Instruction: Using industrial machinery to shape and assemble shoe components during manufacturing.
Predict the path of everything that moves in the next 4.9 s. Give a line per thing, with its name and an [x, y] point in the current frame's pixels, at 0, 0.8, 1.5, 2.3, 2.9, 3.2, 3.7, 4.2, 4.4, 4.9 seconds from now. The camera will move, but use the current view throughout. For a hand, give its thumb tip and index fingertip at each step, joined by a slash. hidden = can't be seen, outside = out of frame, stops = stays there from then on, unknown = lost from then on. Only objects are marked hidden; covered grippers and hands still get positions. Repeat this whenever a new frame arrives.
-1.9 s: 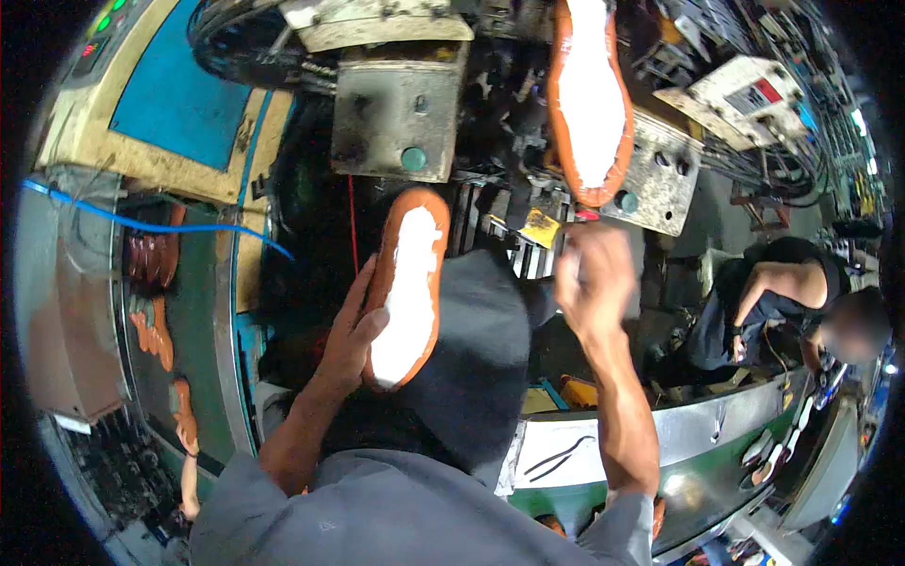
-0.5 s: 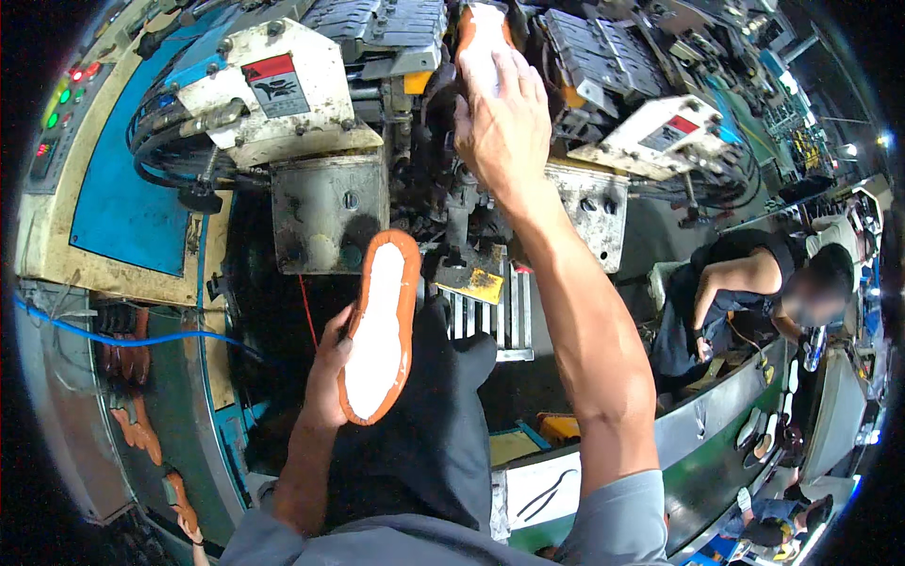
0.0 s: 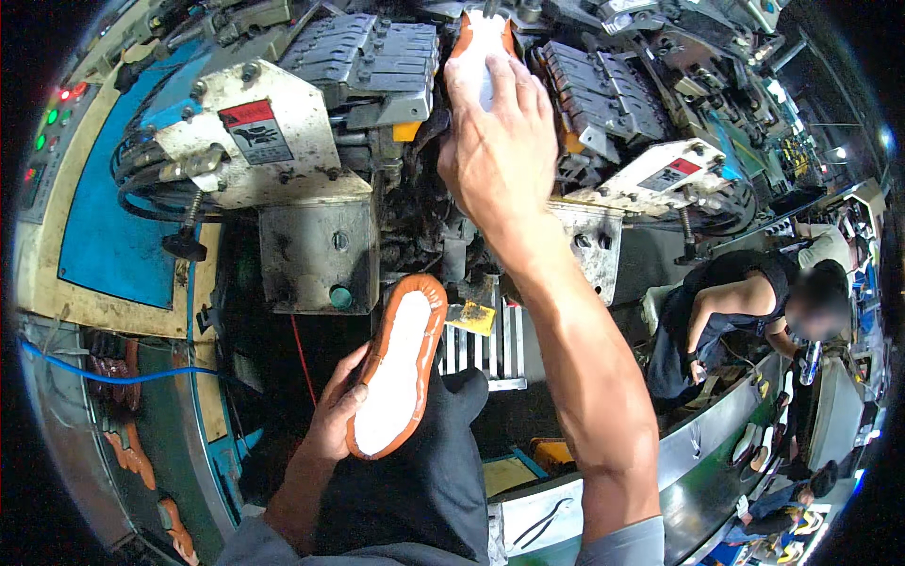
glossy tan shoe with white insole: [396, 368] [406, 488] [225, 487] [169, 498] stops
glossy tan shoe with white insole: [484, 71] [498, 130] stops
glossy tan shoe with white insole: hidden hidden hidden outside outside [312, 529] [456, 526] [443, 498] [454, 482] [529, 459]
left hand: [363, 389]/[373, 345] [393, 521]/[371, 476] [234, 503]/[205, 486] outside [234, 564]/[204, 553] [285, 516]/[257, 484] [435, 510]/[450, 497] [423, 439]/[428, 425] [441, 424]/[445, 412] [428, 244]/[402, 207]
right hand: [464, 118]/[455, 65] [439, 468]/[452, 386] [434, 434]/[434, 415] [434, 416]/[429, 406] [323, 552]/[281, 517] [335, 538]/[346, 468] [446, 533]/[476, 482] [432, 529]/[479, 490] [442, 521]/[438, 497] [499, 504]/[510, 481]

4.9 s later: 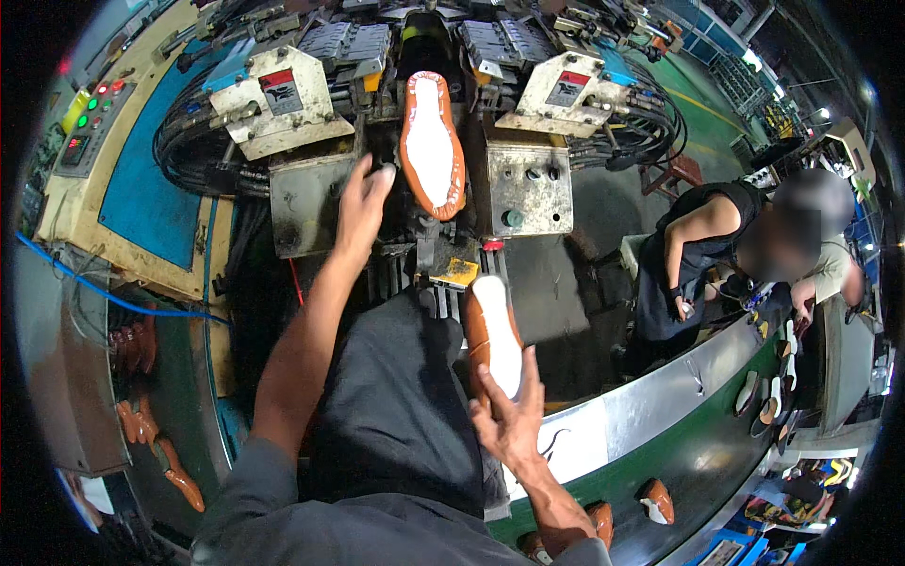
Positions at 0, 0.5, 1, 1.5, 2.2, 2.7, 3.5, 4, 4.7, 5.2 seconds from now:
glossy tan shoe with white insole: [431, 144] [366, 179] [328, 235] [337, 302] [385, 278] [358, 289] [411, 399] [409, 394] [412, 388] [413, 387]
glossy tan shoe with white insole: [493, 344] [456, 120] [431, 124] [420, 121] [412, 72] [428, 183] stops
metal lasting pliers: [553, 443] [553, 443] [553, 443] [553, 443] [553, 443] [553, 443] [551, 446] [471, 411] [389, 403] [387, 401]
left hand: [390, 171]/[372, 157] [345, 180]/[382, 153] [279, 255]/[361, 230] [295, 287]/[351, 287] [360, 262]/[389, 268] [346, 296]/[346, 271] [366, 395]/[367, 367] [379, 416]/[373, 367] [382, 410]/[365, 363] [382, 407]/[365, 361]
right hand: [478, 405]/[481, 370] [445, 190]/[448, 143] [422, 186]/[419, 140] [393, 190]/[405, 134] [383, 90]/[403, 47] [374, 282]/[407, 231] [542, 452]/[566, 452] [469, 427]/[467, 429] [415, 422]/[420, 409] [410, 419]/[416, 409]

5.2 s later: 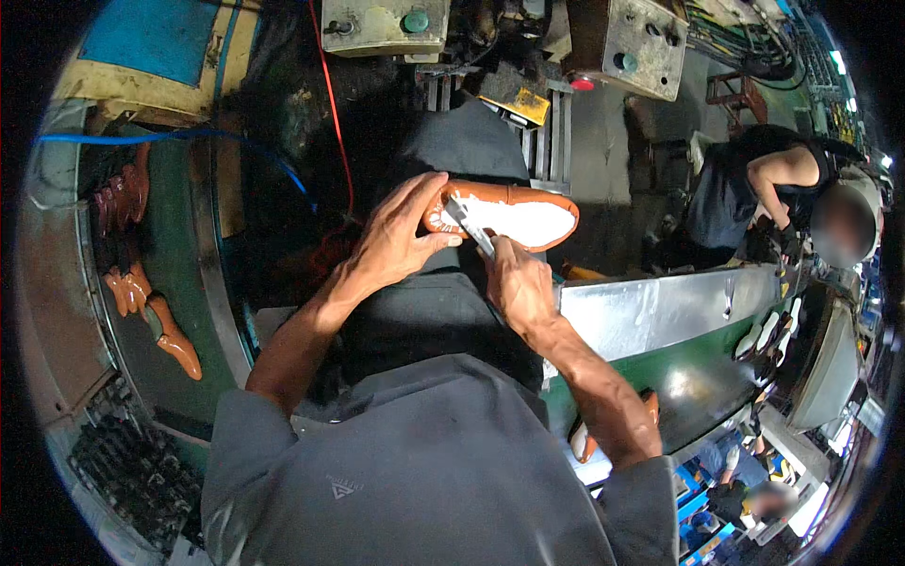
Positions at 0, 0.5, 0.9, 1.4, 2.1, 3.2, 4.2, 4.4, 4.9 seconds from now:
glossy tan shoe with white insole: [502, 216] [496, 218] [500, 223] [494, 219] [494, 217] [486, 219] [479, 225] [485, 226] [587, 307]
metal lasting pliers: [472, 229] [471, 230] [463, 247] [502, 245] [466, 224] [445, 237] [536, 241] [526, 254] [645, 346]
left hand: [451, 239]/[443, 174] [448, 243]/[439, 177] [447, 253]/[451, 188] [442, 250]/[446, 205] [440, 243]/[428, 186] [440, 249]/[432, 180] [447, 228]/[427, 179] [483, 255]/[466, 203] [578, 313]/[592, 279]
right hand: [485, 257]/[492, 246] [477, 262]/[484, 256] [475, 283]/[485, 286] [491, 268]/[497, 288] [463, 245]/[477, 244] [466, 247]/[470, 242] [520, 259]/[525, 255] [501, 280]/[504, 285] [639, 355]/[615, 348]

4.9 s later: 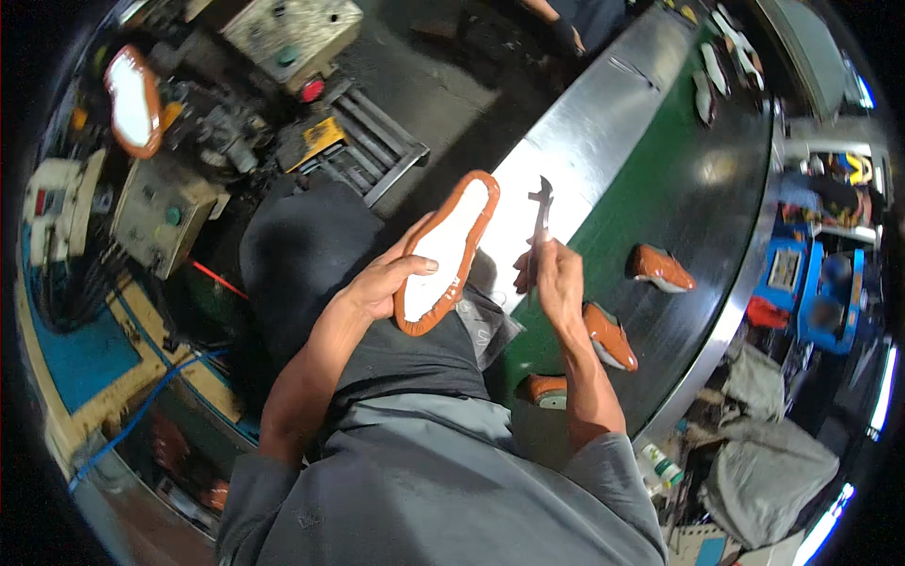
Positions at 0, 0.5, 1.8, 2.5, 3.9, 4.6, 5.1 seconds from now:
glossy tan shoe with white insole: [447, 252] [464, 266] [455, 267] [445, 261] [267, 476] hidden hidden
glossy tan shoe with white insole: [609, 337] [609, 337] [609, 337] [609, 337] [609, 337] [609, 337] [583, 356]
metal lasting pliers: [540, 226] [601, 244] [506, 239] [515, 225] hidden [530, 253] [530, 253]
left hand: [429, 271]/[438, 221] [450, 277]/[456, 236] [452, 283]/[452, 228] [435, 284]/[437, 239] [283, 463]/[265, 464] [254, 331]/[248, 310] [350, 286]/[354, 258]
right hand: [548, 238]/[529, 250] [557, 240]/[535, 243] [507, 264]/[514, 256] [511, 251]/[520, 245] [299, 276]/[306, 266] [636, 281]/[637, 291] [580, 358]/[602, 340]

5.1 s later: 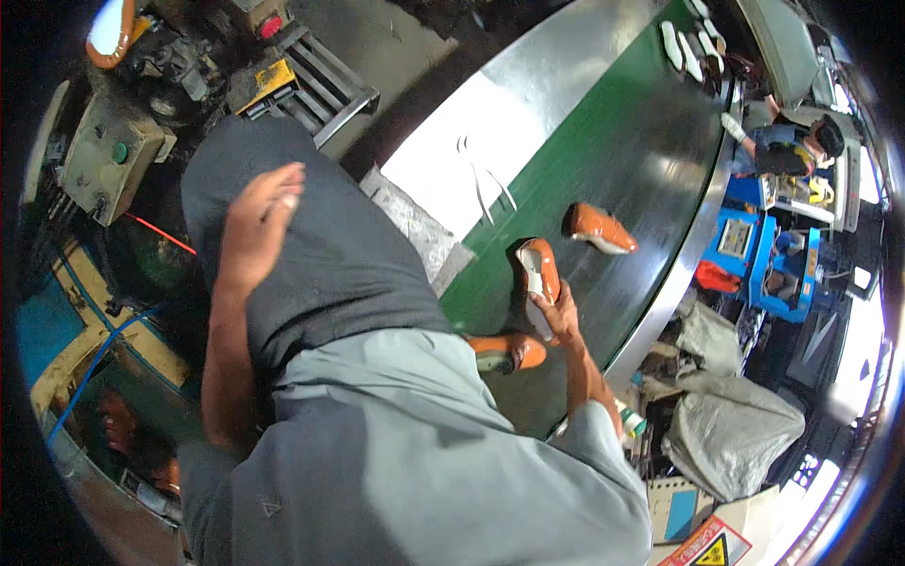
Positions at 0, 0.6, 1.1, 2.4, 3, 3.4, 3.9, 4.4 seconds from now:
glossy tan shoe with white insole: hidden hidden hidden hidden [63, 130] [111, 184] [108, 197] [158, 191]
glossy tan shoe with white insole: [539, 287] [278, 149] [242, 228] [251, 145] hidden hidden hidden hidden
left hand: [293, 196]/[300, 168] [242, 174]/[222, 126] [246, 261]/[187, 205] [157, 118]/[158, 109] unknown
right hand: [534, 293]/[556, 276] [314, 200]/[330, 115] [279, 236]/[264, 160] [309, 198]/[267, 171] unknown

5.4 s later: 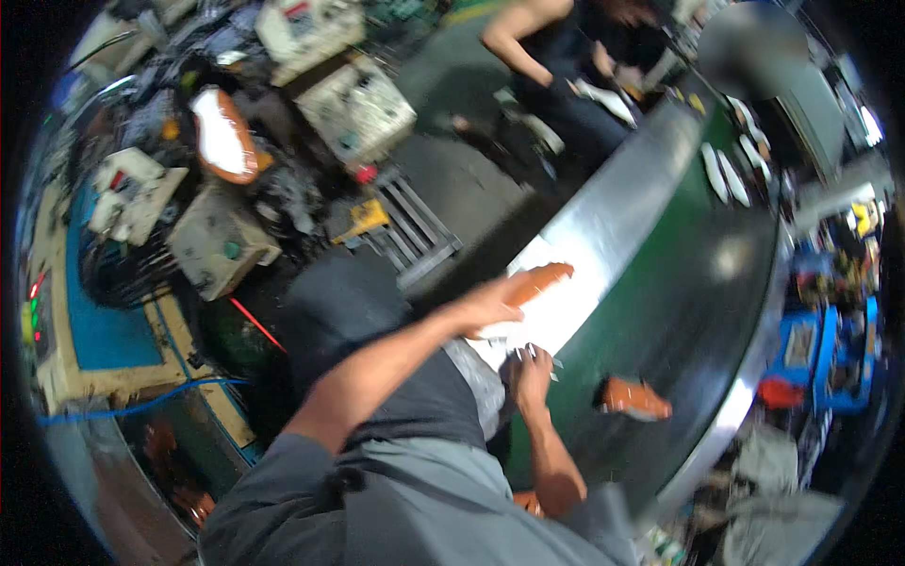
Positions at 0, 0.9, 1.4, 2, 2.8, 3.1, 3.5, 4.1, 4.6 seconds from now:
glossy tan shoe with white insole: [526, 290] hidden hidden [488, 294] stops
glossy tan shoe with white insole: [223, 133] [223, 133] [223, 133] [223, 133] [223, 133] [213, 139] [194, 123] [178, 105] [175, 106]

